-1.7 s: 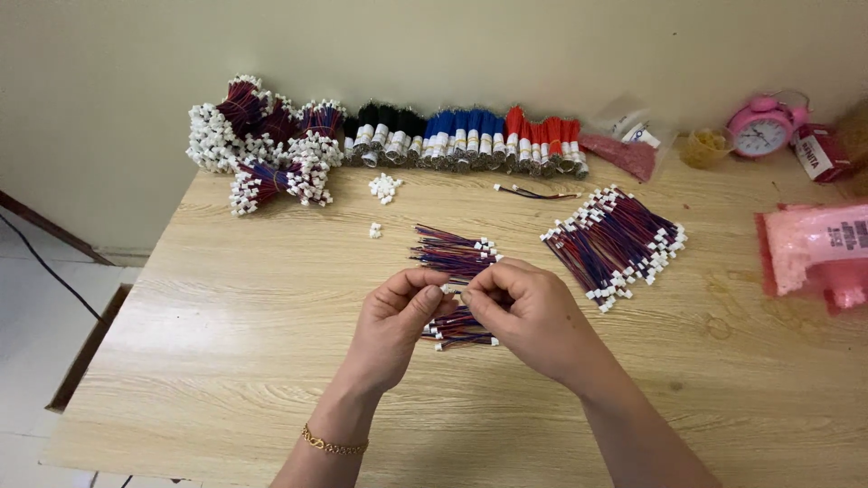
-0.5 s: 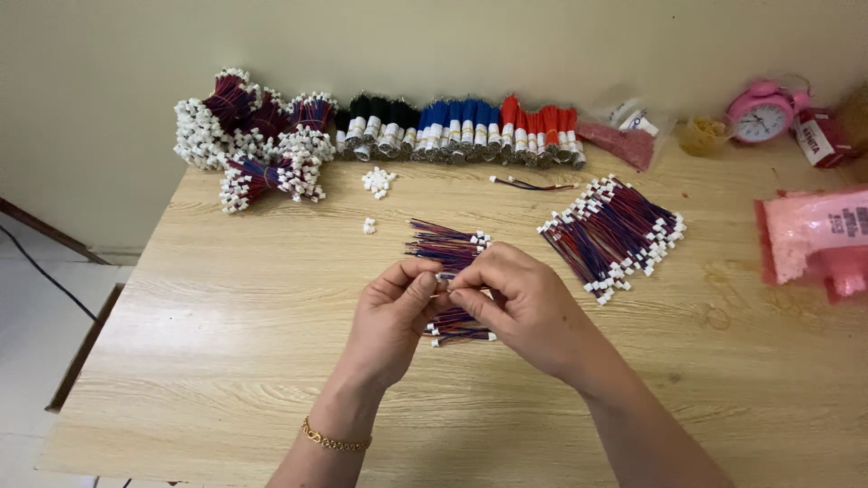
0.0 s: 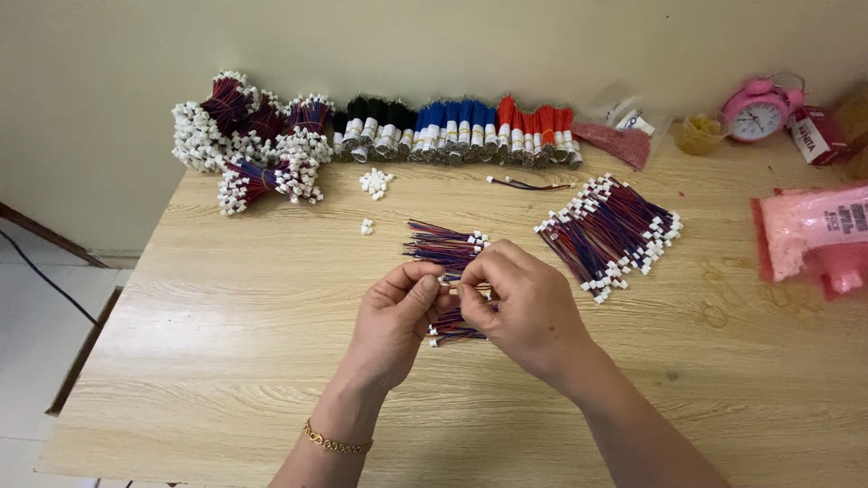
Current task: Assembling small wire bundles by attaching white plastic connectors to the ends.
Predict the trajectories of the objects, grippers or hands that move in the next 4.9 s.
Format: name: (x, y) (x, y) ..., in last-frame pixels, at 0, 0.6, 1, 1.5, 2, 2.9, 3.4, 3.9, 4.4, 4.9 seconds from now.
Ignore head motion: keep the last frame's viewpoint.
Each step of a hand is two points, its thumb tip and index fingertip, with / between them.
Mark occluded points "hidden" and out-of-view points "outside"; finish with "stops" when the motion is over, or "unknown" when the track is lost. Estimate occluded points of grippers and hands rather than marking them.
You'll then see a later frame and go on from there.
red, blue and black wire set: (464, 285) (460, 283) (465, 292) (465, 305) (474, 297) hidden hidden hidden hidden hidden
red, blue and black wire set: hidden hidden hidden (473, 286) (472, 284) (469, 278) (466, 293) (454, 298) stops
small white plastic connector: (442, 279) (441, 283) (448, 288) (429, 309) (443, 302) hidden hidden hidden hidden hidden
left hand: (433, 278)/(442, 272) (432, 280)/(441, 274) (439, 287)/(445, 280) (421, 322)/(425, 317) (435, 311)/(439, 307) (472, 288)/(466, 255) (435, 310)/(445, 306) (445, 309)/(446, 311) (429, 297)/(437, 285) (437, 300)/(441, 303)
right hand: (465, 283)/(470, 292) (463, 282)/(470, 290) (460, 286)/(466, 295) (508, 298)/(510, 289) (505, 286)/(506, 275) (490, 282)/(486, 272) (515, 291)/(506, 282) (464, 300)/(461, 293) (463, 302)/(463, 306) (463, 303)/(464, 308)

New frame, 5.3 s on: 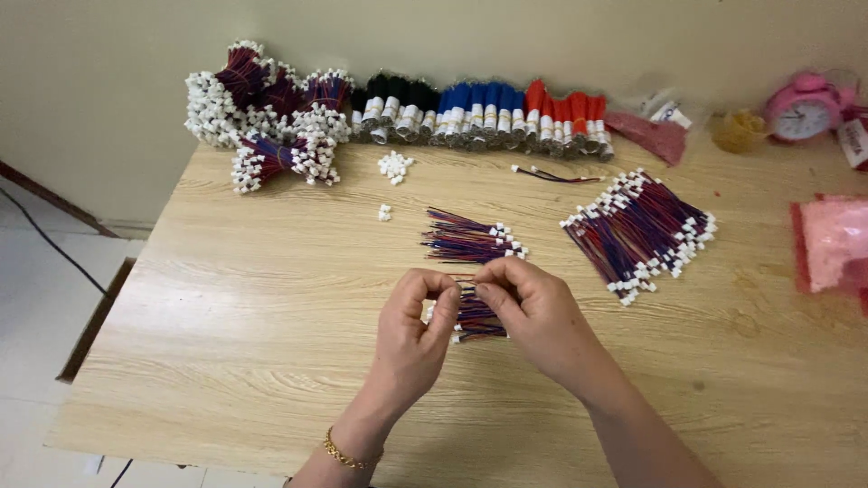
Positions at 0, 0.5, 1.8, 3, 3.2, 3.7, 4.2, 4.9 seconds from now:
red, blue and black wire set: (469, 281) (485, 265) (485, 292) (484, 301) (484, 299) stops
left hand: (450, 288)/(454, 293) (394, 221)/(389, 210) (448, 285)/(464, 274) (456, 299)/(464, 289) (459, 298)/(468, 289) (453, 287)/(462, 278) (448, 287)/(458, 280) (456, 293)/(465, 286)
right hand: (482, 287)/(473, 286) (473, 263)/(476, 273) (479, 294)/(482, 300) (482, 307)/(486, 314) (485, 305)/(486, 314) (479, 300)/(471, 297) (478, 299)/(484, 304) (480, 296)/(487, 306)

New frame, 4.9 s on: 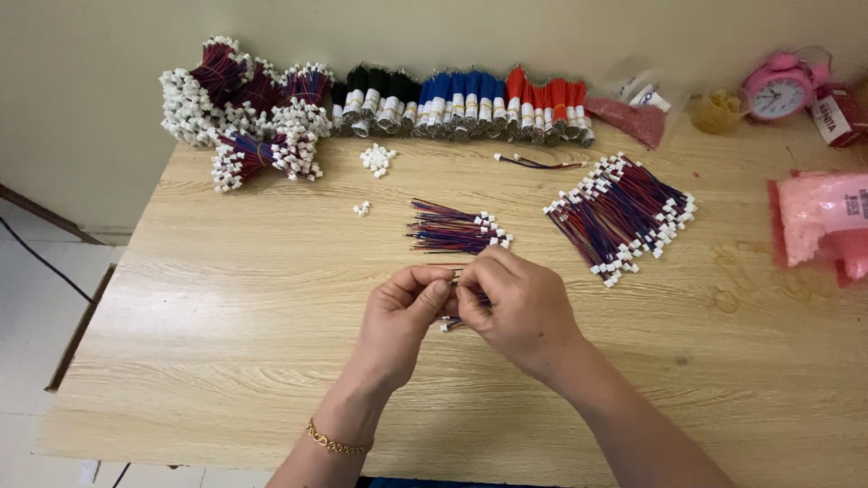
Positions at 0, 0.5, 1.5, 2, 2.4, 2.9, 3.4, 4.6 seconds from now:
small white plastic connector: (453, 281) (429, 290) hidden hidden hidden hidden hidden hidden
left hand: (441, 282)/(450, 274) (423, 306)/(427, 303) (458, 253)/(463, 241) (419, 281)/(425, 285) (447, 285)/(449, 289) (442, 282)/(451, 279) (444, 277)/(451, 273) (444, 271)/(451, 273)
right hand: (463, 283)/(470, 292) (514, 273)/(514, 265) (472, 254)/(477, 252) (497, 275)/(500, 270) (475, 281)/(477, 270) (469, 285)/(467, 291) (470, 278)/(468, 287) (465, 273)/(462, 279)

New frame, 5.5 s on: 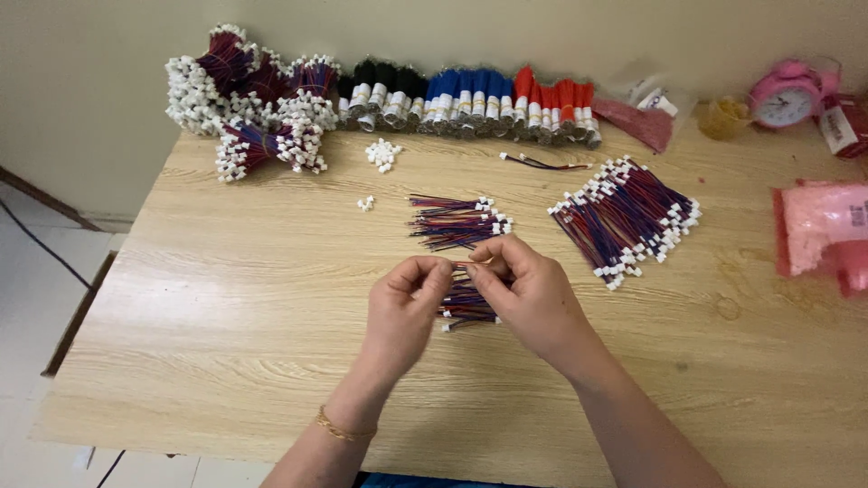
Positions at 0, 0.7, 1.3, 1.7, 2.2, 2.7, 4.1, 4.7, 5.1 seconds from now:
red, blue and black wire set: (468, 263) (456, 258) (475, 237) (477, 238) (463, 252) (472, 266) (473, 280) stops
small white plastic connector: hidden hidden hidden hidden (433, 252) (438, 258) (447, 276) (450, 273) (455, 271)
left hand: (446, 267)/(452, 268) (446, 257)/(447, 261) (373, 202)/(370, 196) (383, 203)/(386, 198) (424, 249)/(435, 250) (429, 252)/(438, 250) (438, 265)/(450, 266) (439, 271)/(446, 265) (443, 270)/(450, 270)
right hand: (476, 272)/(469, 266) (462, 257)/(453, 253) (462, 233)/(458, 241) (462, 235)/(458, 239) (463, 252)/(458, 269) (474, 267)/(464, 281) (471, 287)/(476, 295) (470, 282)/(473, 290) (472, 280)/(471, 289)

